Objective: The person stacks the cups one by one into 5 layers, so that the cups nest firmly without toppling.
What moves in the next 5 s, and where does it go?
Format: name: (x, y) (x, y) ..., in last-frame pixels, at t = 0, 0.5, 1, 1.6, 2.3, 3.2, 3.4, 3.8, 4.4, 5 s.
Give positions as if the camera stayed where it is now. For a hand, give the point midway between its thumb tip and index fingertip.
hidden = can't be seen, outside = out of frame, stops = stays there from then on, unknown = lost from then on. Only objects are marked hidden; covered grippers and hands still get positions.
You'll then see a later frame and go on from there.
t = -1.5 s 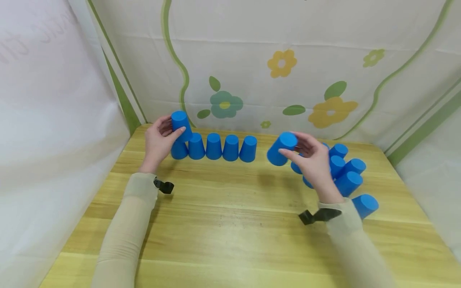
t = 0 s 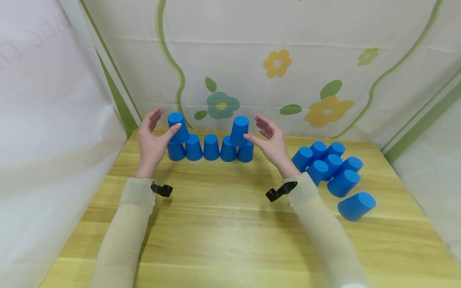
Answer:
blue plastic cup: (316, 173) (316, 173) (316, 173) (316, 173) (316, 173) (315, 171) (315, 171) (318, 178) (308, 178) (289, 171)
left hand: (167, 115) (194, 119) (240, 146) (281, 164) (325, 162) (324, 170) (322, 170) (325, 174) (315, 175) (295, 166)
right hand: (252, 124) (285, 132) (317, 157) (369, 176) (369, 197) stops

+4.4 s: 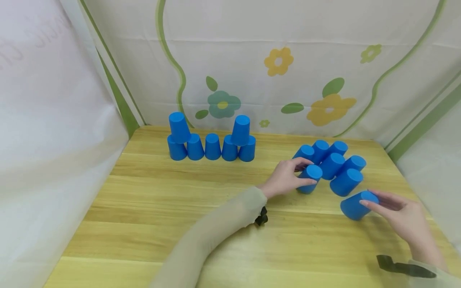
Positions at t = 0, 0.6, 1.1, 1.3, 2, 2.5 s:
blue plastic cup: (309, 178) (290, 171) (273, 162) (265, 158) (218, 129) (201, 107)
left hand: (317, 174) (296, 165) (275, 157) (266, 154) (216, 127) (197, 101)

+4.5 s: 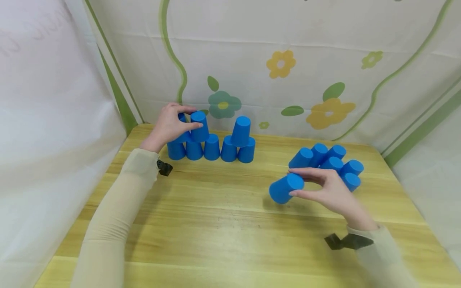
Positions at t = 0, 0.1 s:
blue plastic cup: (286, 188) (277, 184)
right hand: (294, 182) (284, 179)

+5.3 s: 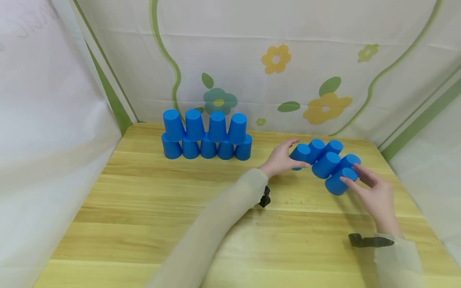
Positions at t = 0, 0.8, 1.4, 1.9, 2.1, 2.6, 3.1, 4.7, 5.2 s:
blue plastic cup: (299, 155) (299, 160) (293, 157) (292, 149) (285, 149) (248, 146) (205, 126) (177, 100) (177, 100)
blue plastic cup: (340, 181) (341, 181) (341, 181) (341, 181) (341, 182) (341, 182) (341, 182) (329, 181) (284, 174)
left hand: (306, 151) (304, 155) (298, 152) (297, 142) (288, 141) (250, 138) (204, 117) (173, 91) (172, 91)
right hand: (353, 171) (352, 174) (353, 174) (353, 174) (352, 174) (353, 174) (353, 175) (339, 174) (292, 167)

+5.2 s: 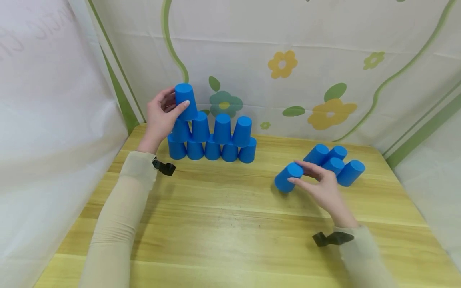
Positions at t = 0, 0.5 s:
blue plastic cup: (288, 177) (254, 158)
right hand: (296, 170) (263, 153)

